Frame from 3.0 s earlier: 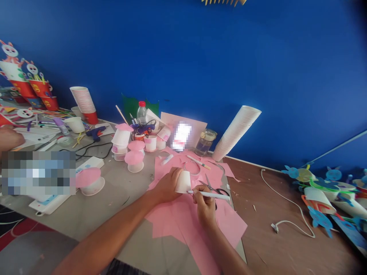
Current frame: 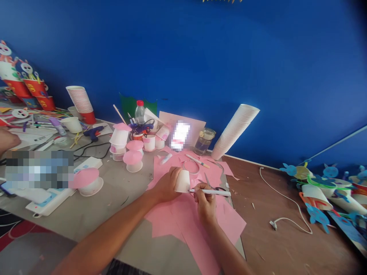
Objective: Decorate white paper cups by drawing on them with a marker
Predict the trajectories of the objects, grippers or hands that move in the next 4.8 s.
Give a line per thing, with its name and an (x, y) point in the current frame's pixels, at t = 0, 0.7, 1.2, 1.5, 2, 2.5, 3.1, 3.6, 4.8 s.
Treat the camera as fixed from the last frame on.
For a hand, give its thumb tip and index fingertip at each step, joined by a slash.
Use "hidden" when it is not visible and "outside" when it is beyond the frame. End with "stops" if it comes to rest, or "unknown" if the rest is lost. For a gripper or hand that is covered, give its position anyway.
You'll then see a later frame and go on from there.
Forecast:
white marker pen: (210, 192) (211, 192) (211, 191) (210, 192) (212, 190) (207, 200) (197, 204) (193, 203) (209, 195)
left hand: (187, 189)/(184, 174) (187, 189)/(184, 173) (188, 190)/(184, 174) (187, 189)/(185, 174) (186, 188)/(184, 173) (186, 187)/(183, 168) (190, 193)/(184, 168) (184, 187)/(182, 164) (184, 186)/(184, 171)
right hand: (196, 187)/(196, 193) (197, 187)/(196, 191) (197, 187)/(196, 191) (196, 187)/(196, 193) (199, 185)/(198, 189) (199, 187)/(199, 179) (195, 191)/(190, 182) (194, 193)/(187, 183) (198, 187)/(195, 192)

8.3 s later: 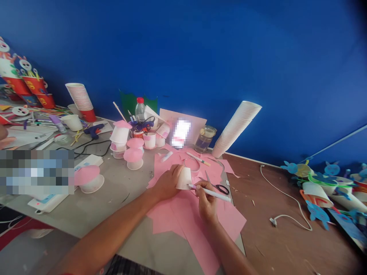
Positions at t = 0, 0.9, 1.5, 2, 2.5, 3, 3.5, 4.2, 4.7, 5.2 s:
white marker pen: (210, 192) (210, 192) (210, 192) (209, 193) (209, 191) (209, 192) (210, 191) (211, 190) (209, 197) (198, 200)
right hand: (198, 185)/(196, 189) (198, 185)/(196, 189) (198, 187)/(195, 191) (197, 186)/(195, 191) (197, 186)/(195, 191) (196, 187)/(195, 192) (198, 186)/(196, 191) (198, 184)/(198, 189) (202, 184)/(200, 179) (194, 188)/(190, 180)

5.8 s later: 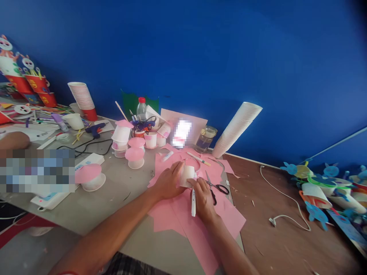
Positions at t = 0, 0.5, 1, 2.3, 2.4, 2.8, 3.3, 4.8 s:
white marker pen: (194, 200) (210, 195) (209, 190) stops
right hand: (195, 188)/(186, 181) (201, 185)/(199, 174) (198, 183)/(195, 190) (199, 182)/(196, 189) (200, 182)/(197, 189) (202, 181)/(198, 187) (205, 180)/(197, 187) (204, 180)/(197, 183)

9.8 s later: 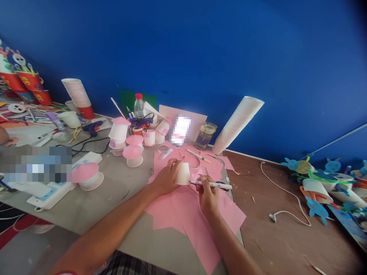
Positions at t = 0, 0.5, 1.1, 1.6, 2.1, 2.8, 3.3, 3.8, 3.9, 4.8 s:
right hand: (202, 176)/(199, 183) (198, 180)/(197, 184) (197, 182)/(197, 187) (197, 182)/(196, 186) (197, 181)/(196, 185) (199, 179)/(199, 185) (197, 180)/(196, 184) (201, 178)/(201, 184) stops

